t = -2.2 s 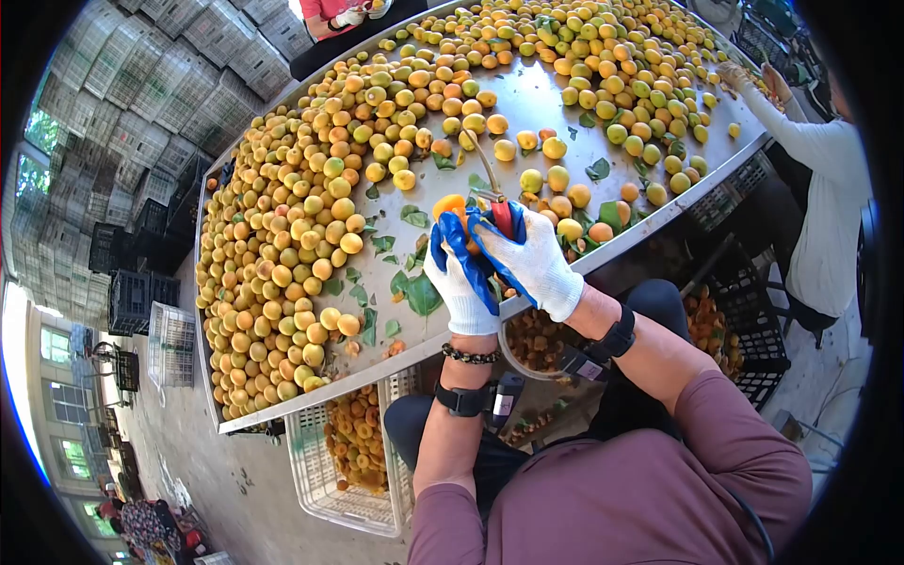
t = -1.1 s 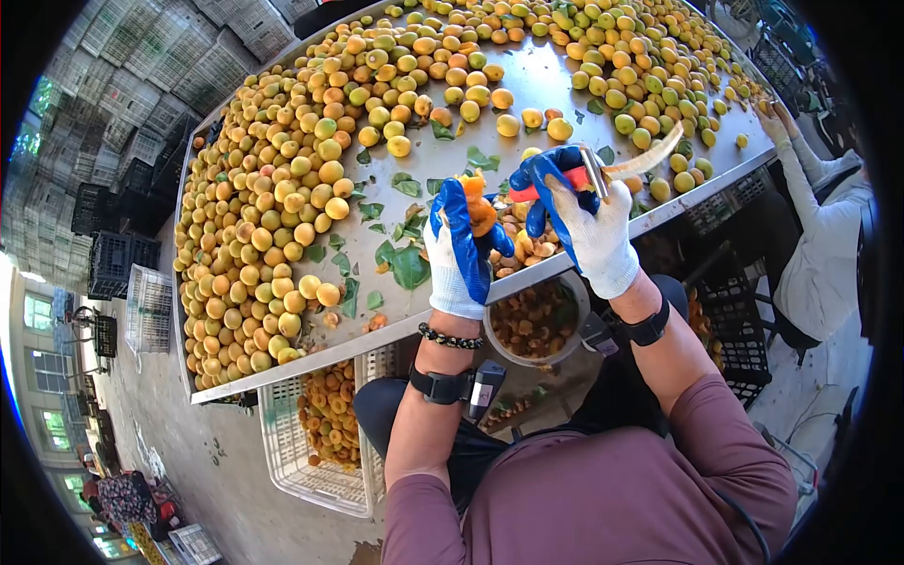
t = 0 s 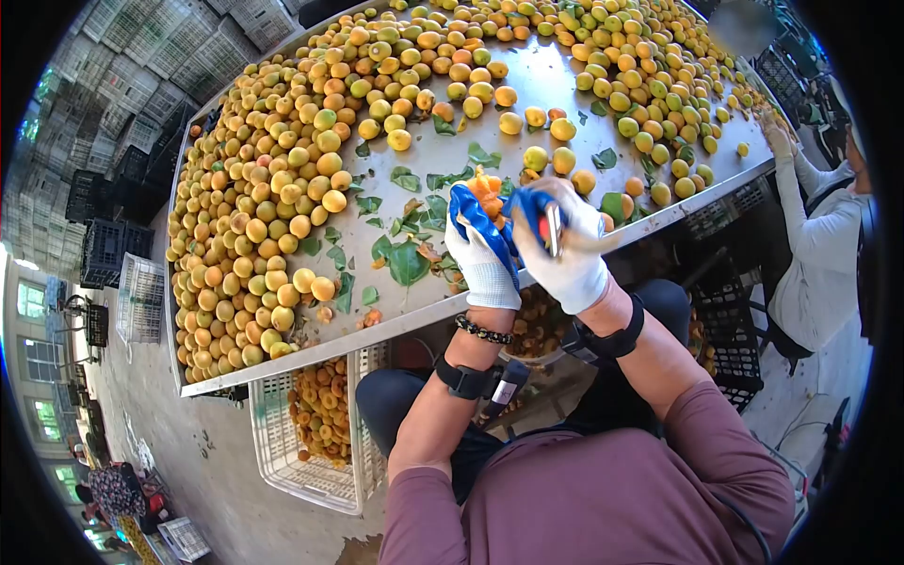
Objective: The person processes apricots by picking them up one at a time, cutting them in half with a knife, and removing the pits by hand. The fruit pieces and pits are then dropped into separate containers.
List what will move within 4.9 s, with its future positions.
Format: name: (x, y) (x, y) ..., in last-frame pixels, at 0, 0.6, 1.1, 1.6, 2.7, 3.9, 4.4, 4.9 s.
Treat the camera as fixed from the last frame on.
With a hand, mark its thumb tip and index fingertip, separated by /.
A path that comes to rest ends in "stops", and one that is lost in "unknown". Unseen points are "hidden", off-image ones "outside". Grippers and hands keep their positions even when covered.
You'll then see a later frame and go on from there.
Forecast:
red-handled curved knife: (555, 230) (592, 172) (580, 198) (555, 187) (590, 217) (548, 252) (551, 231) (552, 245)
soft orange apricot: (484, 196) (463, 190) (475, 196) (469, 191) (475, 207) (455, 211) stops
left hand: (456, 190)/(480, 181) (419, 187)/(464, 184) (427, 190)/(459, 183) (429, 186)/(464, 186) (445, 183)/(488, 198) (439, 190)/(474, 192) (418, 186)/(448, 176) (420, 188)/(458, 189)
right hand: (512, 210)/(523, 205) (560, 153)/(546, 161) (536, 181)/(529, 176) (547, 163)/(533, 176) (542, 208)/(535, 190) (488, 240)/(490, 220) (492, 220)/(493, 197) (496, 227)/(489, 205)

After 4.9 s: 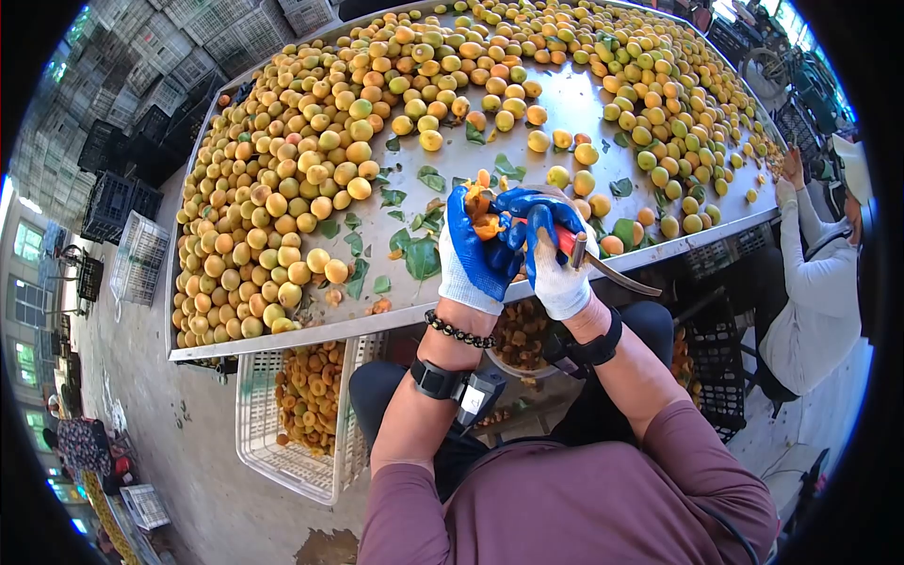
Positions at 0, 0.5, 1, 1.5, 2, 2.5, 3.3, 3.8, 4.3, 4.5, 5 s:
red-handled curved knife: (576, 250) (573, 240) (582, 188) (578, 193) (620, 197) (635, 196) (771, 213) (731, 185) (683, 176) (612, 206) (560, 228)
soft orange apricot: (482, 210) (484, 210) (500, 208) (509, 206) (521, 226) (523, 222) hidden hidden hidden hidden hidden
yellow apricot: (599, 205) (599, 205) (599, 205) (599, 205) (599, 205) (599, 205) (599, 205) (598, 190) (595, 169) (570, 171) (531, 191)
left hand: (458, 184)/(492, 190) (461, 189)/(486, 181) (484, 188)/(497, 178) (493, 187)/(505, 192) (513, 198)/(529, 216) (540, 237)/(532, 219) (325, 321)/(291, 296) (605, 213)/(600, 191) (600, 182)/(589, 158) (574, 190)/(558, 151) (534, 212)/(518, 167)
right hand: (528, 228)/(525, 206) (522, 229)/(520, 210) (557, 173)/(543, 179) (588, 174)/(562, 168) (588, 183)/(571, 177) (606, 179)/(596, 175) (754, 187)/(752, 176) (716, 188)/(719, 174) (679, 203)/(678, 187) (624, 233)/(621, 218) (573, 264)/(575, 242)

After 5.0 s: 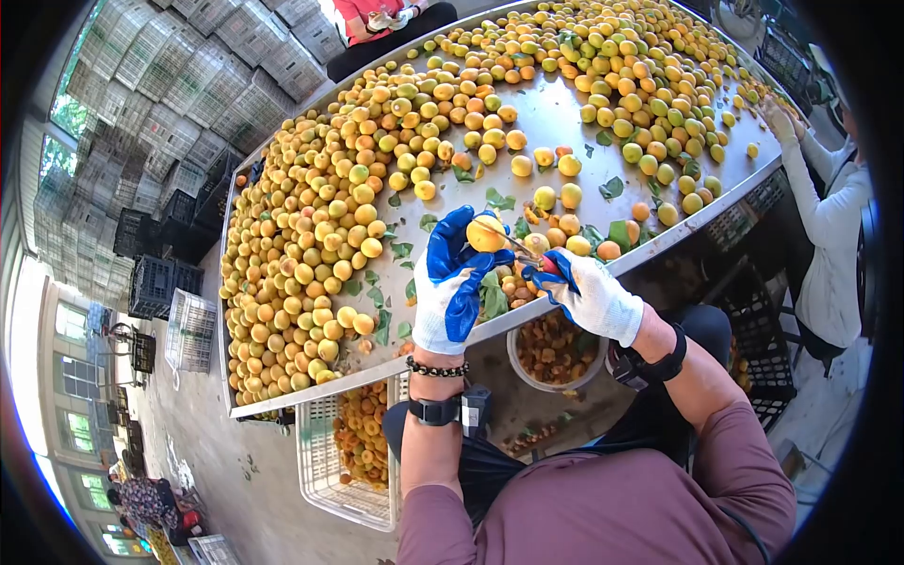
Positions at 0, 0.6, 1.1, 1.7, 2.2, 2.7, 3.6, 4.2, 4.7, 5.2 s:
red-handled curved knife: (528, 256) (528, 259) (529, 263) (524, 265) (531, 256) (522, 263) (517, 269) (515, 276) (502, 290) (506, 272)
yellow apricot: (486, 233) (489, 238) (502, 239) (487, 241) (499, 233) (486, 243) (473, 257) (472, 259) (461, 263) (468, 254)
left hand: (487, 253)/(472, 214) (494, 259)/(457, 207) (493, 251)/(497, 217) (496, 260)/(455, 212) (505, 256)/(484, 213) (491, 259)/(486, 232) (485, 267)/(469, 236) (493, 269)/(474, 235) (477, 267)/(466, 238) (465, 260)/(475, 230)
right hand: (546, 287)/(546, 265) (539, 291)/(541, 276) (535, 289)/(541, 271) (537, 290)/(536, 274) (535, 281)/(532, 273) (523, 290)/(525, 276) (520, 293)/(522, 276) (510, 298)/(512, 278) (502, 306)/(495, 316) (502, 294)/(505, 285)

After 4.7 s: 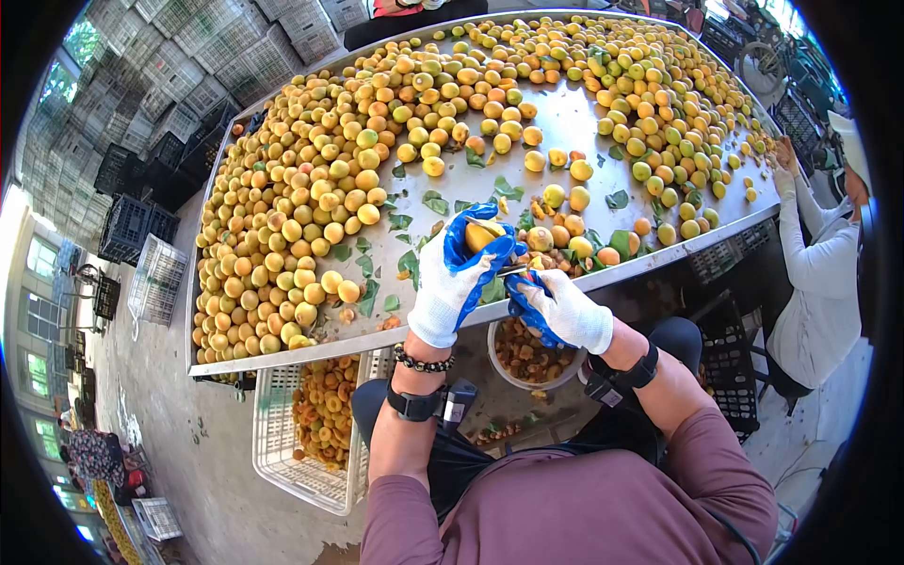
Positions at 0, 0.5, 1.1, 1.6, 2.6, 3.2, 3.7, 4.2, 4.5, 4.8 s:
red-handled curved knife: (517, 271) (521, 255) (518, 265) (513, 251) (543, 196) (495, 212) (543, 175) (549, 174) (502, 217) (576, 183)
yellow apricot: (484, 236) (495, 228) (490, 239) (488, 227) hidden (498, 237) (500, 228) (493, 227) (473, 243) (497, 254)
left hand: (504, 241)/(493, 212) (495, 231)/(503, 206) (506, 247)/(502, 219) (492, 231)/(495, 207) (538, 255)/(504, 206) (463, 211)/(493, 209) (470, 222)/(500, 213) (445, 222)/(480, 212) (433, 224)/(476, 211) (468, 218)/(507, 222)
right hand: (516, 288)/(505, 297) (516, 276)/(518, 269) (515, 280)/(510, 299) (512, 273)/(512, 267) (532, 217)/(523, 210) (482, 251)/(508, 219) (528, 197)/(520, 197) (531, 196)/(524, 199) (487, 237)/(496, 223) (559, 181)/(542, 181)

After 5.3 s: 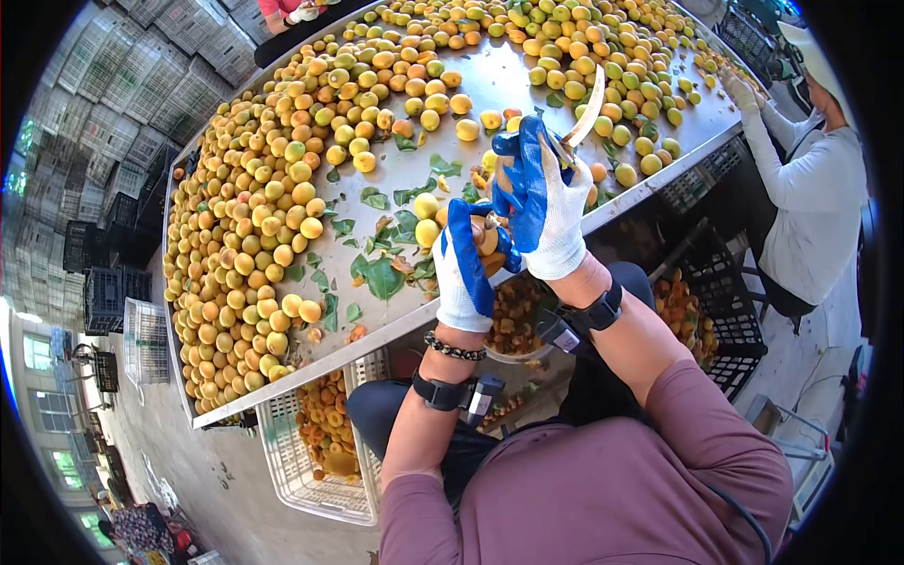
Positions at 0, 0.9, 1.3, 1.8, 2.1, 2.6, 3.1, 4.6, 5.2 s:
red-handled curved knife: (562, 150) (528, 144) (520, 142) (454, 175) (472, 193) (469, 221) (636, 106) (459, 205) (449, 218)
yellow apricot: (486, 246) (469, 237) (460, 245) (429, 227) (432, 232) (440, 243) hidden hidden hidden
small orange apricot: (508, 202) (508, 202) (508, 202) (508, 202) (508, 202) (508, 202) (508, 202) (414, 181) (423, 197)
left hand: (459, 213)/(482, 213) (443, 209)/(462, 217) (445, 211)/(463, 208) (382, 197)/(427, 190) (407, 202)/(432, 194) (431, 217)/(439, 210) (270, 405)/(252, 400) (408, 195)/(406, 167) (418, 206)/(418, 186)
right hand: (521, 153)/(510, 122) (512, 123)/(490, 138) (506, 124)/(491, 149) (431, 203)/(429, 189) (454, 212)/(467, 203) (464, 232)/(470, 216) (621, 110)/(617, 111) (476, 231)/(481, 224) (458, 241)/(462, 231)

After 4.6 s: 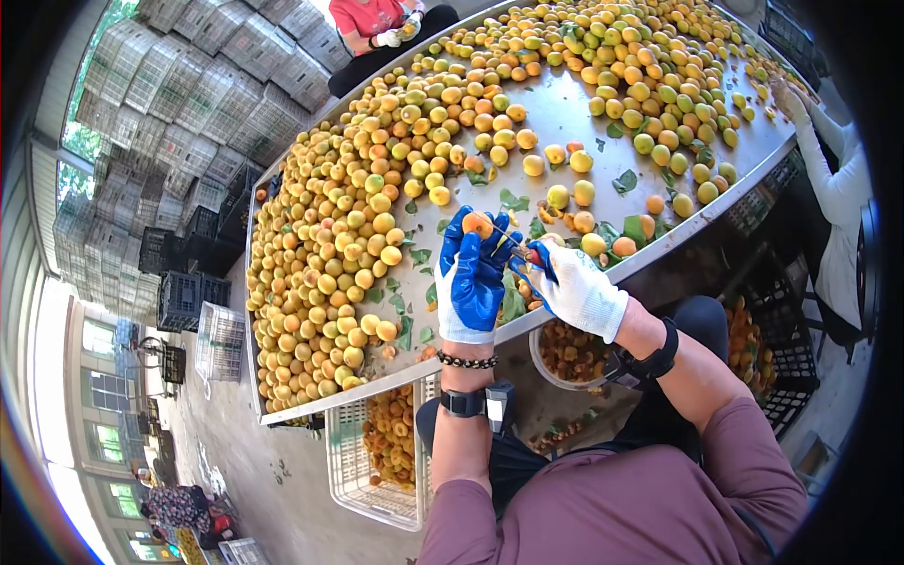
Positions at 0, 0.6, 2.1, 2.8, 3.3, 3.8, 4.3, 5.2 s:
red-handled curved knife: (517, 246) (510, 256) (496, 277) (507, 233) (500, 243) (496, 238) (499, 235) (514, 245)
small orange apricot: (477, 225) (483, 239) (483, 256) (495, 274) (482, 274) (469, 274) (471, 269) (484, 270)
left hand: (472, 238)/(470, 212) (480, 248)/(481, 228) (464, 259)/(481, 251) (481, 262)/(481, 254) (474, 270)/(480, 258) (438, 262)/(465, 247) (456, 268)/(462, 251) (488, 271)/(489, 259)
right hand: (531, 270)/(536, 263) (517, 277)/(521, 268) (484, 283)/(493, 307) (487, 249)/(497, 260) (487, 256)/(491, 267) (489, 264)/(485, 259) (490, 262)/(488, 245) (504, 271)/(514, 243)

